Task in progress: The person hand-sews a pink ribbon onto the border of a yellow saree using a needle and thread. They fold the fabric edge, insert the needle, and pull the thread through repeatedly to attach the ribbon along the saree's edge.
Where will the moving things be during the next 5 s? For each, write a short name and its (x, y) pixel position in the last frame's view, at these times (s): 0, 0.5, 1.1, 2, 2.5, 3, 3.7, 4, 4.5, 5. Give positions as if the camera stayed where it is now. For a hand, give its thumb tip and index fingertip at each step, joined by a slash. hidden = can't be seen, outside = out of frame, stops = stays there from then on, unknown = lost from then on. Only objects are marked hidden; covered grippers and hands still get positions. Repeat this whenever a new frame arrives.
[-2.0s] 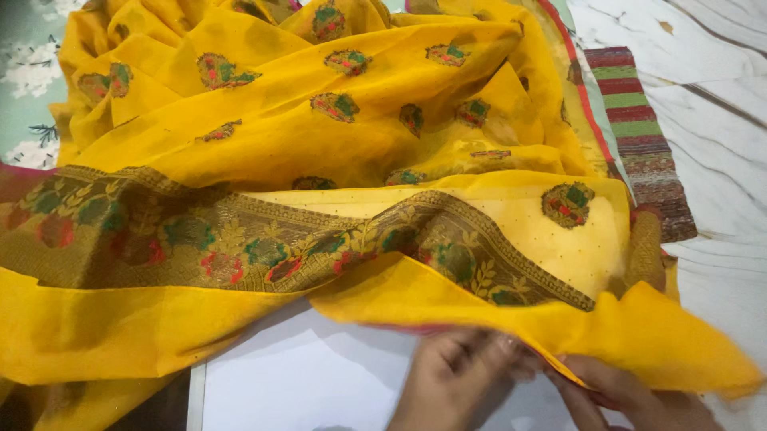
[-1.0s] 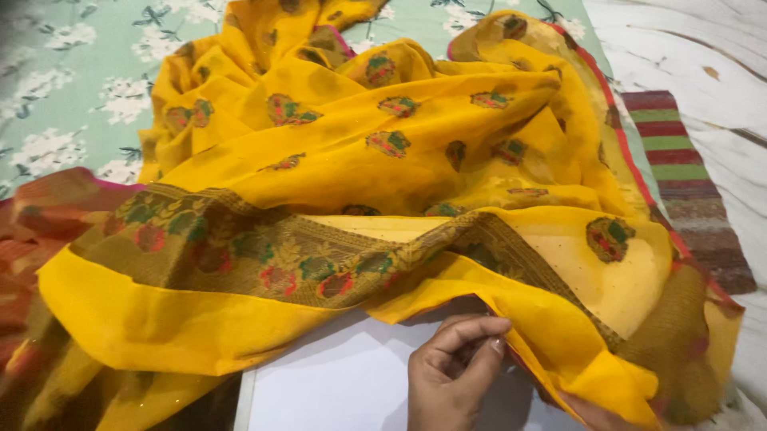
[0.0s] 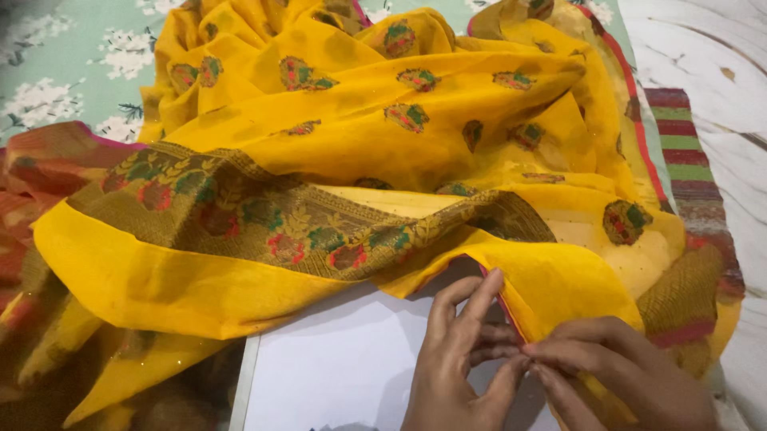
left hand: (521, 362)/(495, 275) (527, 360)/(500, 280) (526, 364)/(516, 293) (537, 379)/(525, 303) (528, 377)/(524, 307) (525, 380)/(526, 311) (517, 389)/(490, 327) (516, 406)/(494, 359) (519, 366)/(539, 315) (577, 375)/(571, 352)
right hand: (545, 372)/(543, 344) (548, 372)/(542, 343) (541, 364)/(546, 337) (579, 343)/(569, 333) (578, 366)/(569, 359) (557, 373)/(557, 360) (570, 400)/(560, 389) (600, 227)/(589, 205) (609, 389)/(609, 374) (675, 319)/(678, 301)

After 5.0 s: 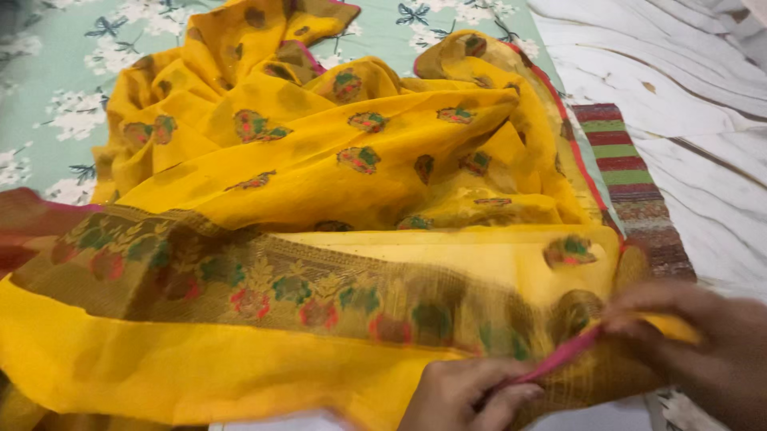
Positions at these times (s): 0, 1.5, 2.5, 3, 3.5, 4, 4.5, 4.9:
left hand: (531, 397)/(525, 375) (481, 352)/(491, 304) (494, 364)/(476, 296) (493, 359)/(470, 292) (491, 365)/(472, 297) (494, 356)/(473, 296) (490, 353)/(484, 306) (475, 330)/(479, 327)
right hand: (619, 329)/(619, 312) (504, 361)/(514, 340) (500, 344)/(503, 331) (504, 346)/(506, 336) (509, 348)/(512, 339) (505, 348)/(509, 335) (512, 352)/(511, 339) (507, 360)/(506, 350)

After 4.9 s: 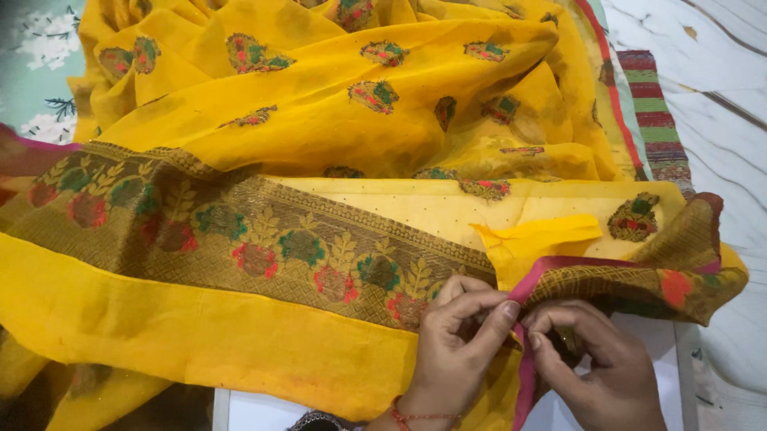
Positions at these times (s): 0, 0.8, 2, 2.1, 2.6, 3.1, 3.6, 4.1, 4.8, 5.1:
yellow saree with floral border: (370, 198) (369, 198) (370, 194) (364, 199) (383, 199) (394, 193) (379, 198) stops
left hand: (510, 311)/(512, 307) (514, 313)/(515, 304) (530, 248)/(534, 237) (529, 253)/(535, 241) (623, 353)/(624, 300) (478, 239)/(467, 195) (519, 343)/(521, 337) (520, 366)/(529, 343) (537, 382)/(516, 303) (536, 384)/(529, 319)
right hand: (536, 341)/(536, 331) (531, 341)/(536, 323) (552, 392)/(530, 387) (602, 349)/(594, 334) (697, 307)/(721, 264) (568, 378)/(574, 366) (559, 413)/(560, 390) (545, 357)/(552, 332) (555, 365)/(544, 343) (547, 367)/(547, 348)

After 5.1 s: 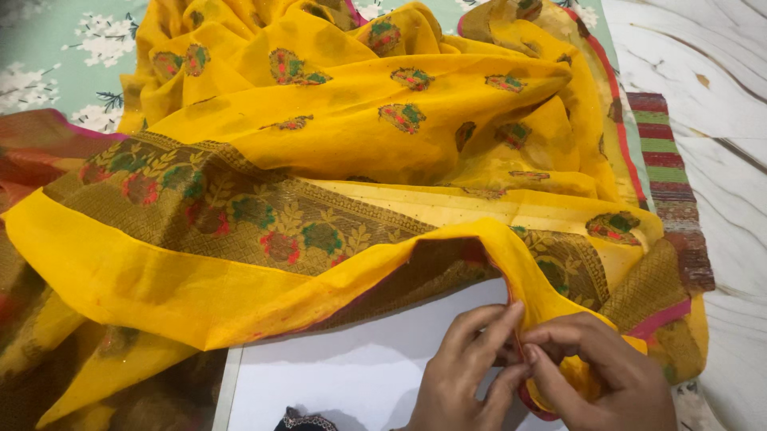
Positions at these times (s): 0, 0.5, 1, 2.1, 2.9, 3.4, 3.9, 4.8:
left hand: (522, 368)/(519, 308) (518, 359)/(520, 311) (509, 337)/(494, 313) (523, 353)/(488, 342) (528, 353)/(490, 342) (517, 337)/(486, 337) (513, 341)/(516, 310) (524, 358)/(527, 314)
right hand: (535, 358)/(536, 341) (540, 362)/(543, 348) (536, 363)/(558, 323) (546, 370)/(556, 353) (547, 371)/(556, 353) (562, 395)/(557, 374) (553, 413)/(548, 393) (573, 351)/(572, 329)

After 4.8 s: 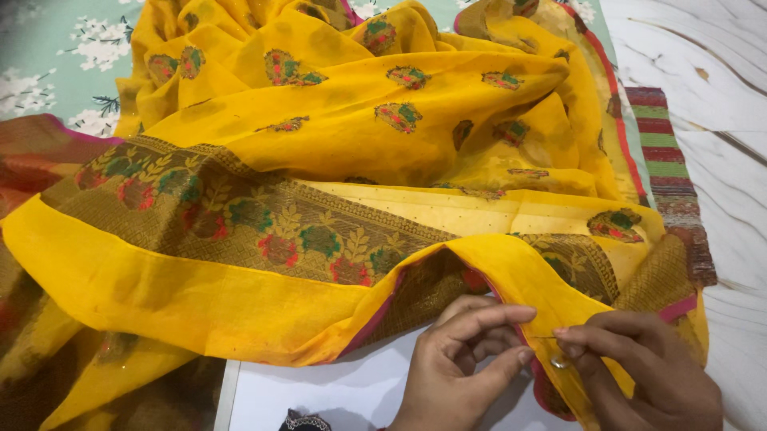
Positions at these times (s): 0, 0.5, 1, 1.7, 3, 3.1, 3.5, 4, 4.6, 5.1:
metal safety pin: (563, 352) (563, 354) (563, 353) (564, 356) (561, 359) (560, 359) (561, 360) (560, 363) (561, 363) (571, 330)

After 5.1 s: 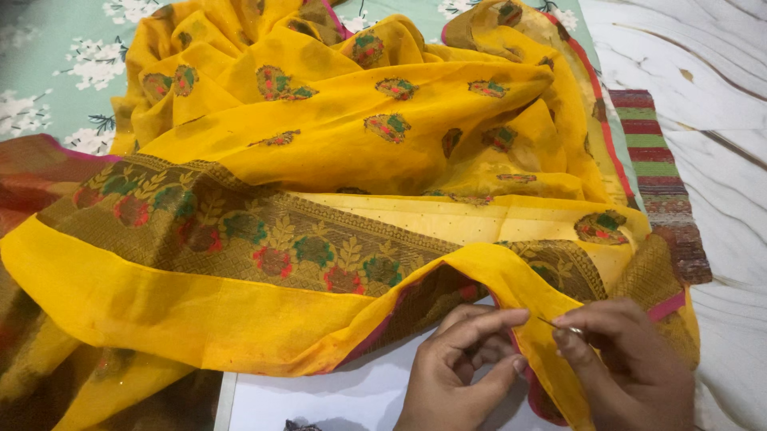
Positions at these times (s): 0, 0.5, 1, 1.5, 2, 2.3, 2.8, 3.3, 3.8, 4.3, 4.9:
metal safety pin: (564, 329) (556, 361) (551, 355) (552, 355) (552, 354) (573, 363) (567, 324) (562, 280) (614, 367) (613, 348) (597, 376)
left hand: (521, 366)/(522, 318) (524, 366)/(525, 316) (522, 366)/(516, 301) (521, 368)/(517, 301) (523, 368)/(517, 301) (522, 367)/(517, 304) (501, 333)/(512, 308) (527, 373)/(539, 347) (536, 375)/(550, 351) (541, 383)/(553, 353) (545, 386)/(554, 332)
right hand: (566, 341)/(566, 327) (563, 359)/(565, 341) (569, 361)/(565, 338) (569, 361)/(565, 338) (567, 362)/(566, 341) (580, 368)/(579, 347) (611, 417)/(614, 412) (527, 274)/(523, 274) (599, 377)/(608, 360) (586, 382)/(586, 356) (594, 406)/(592, 388)

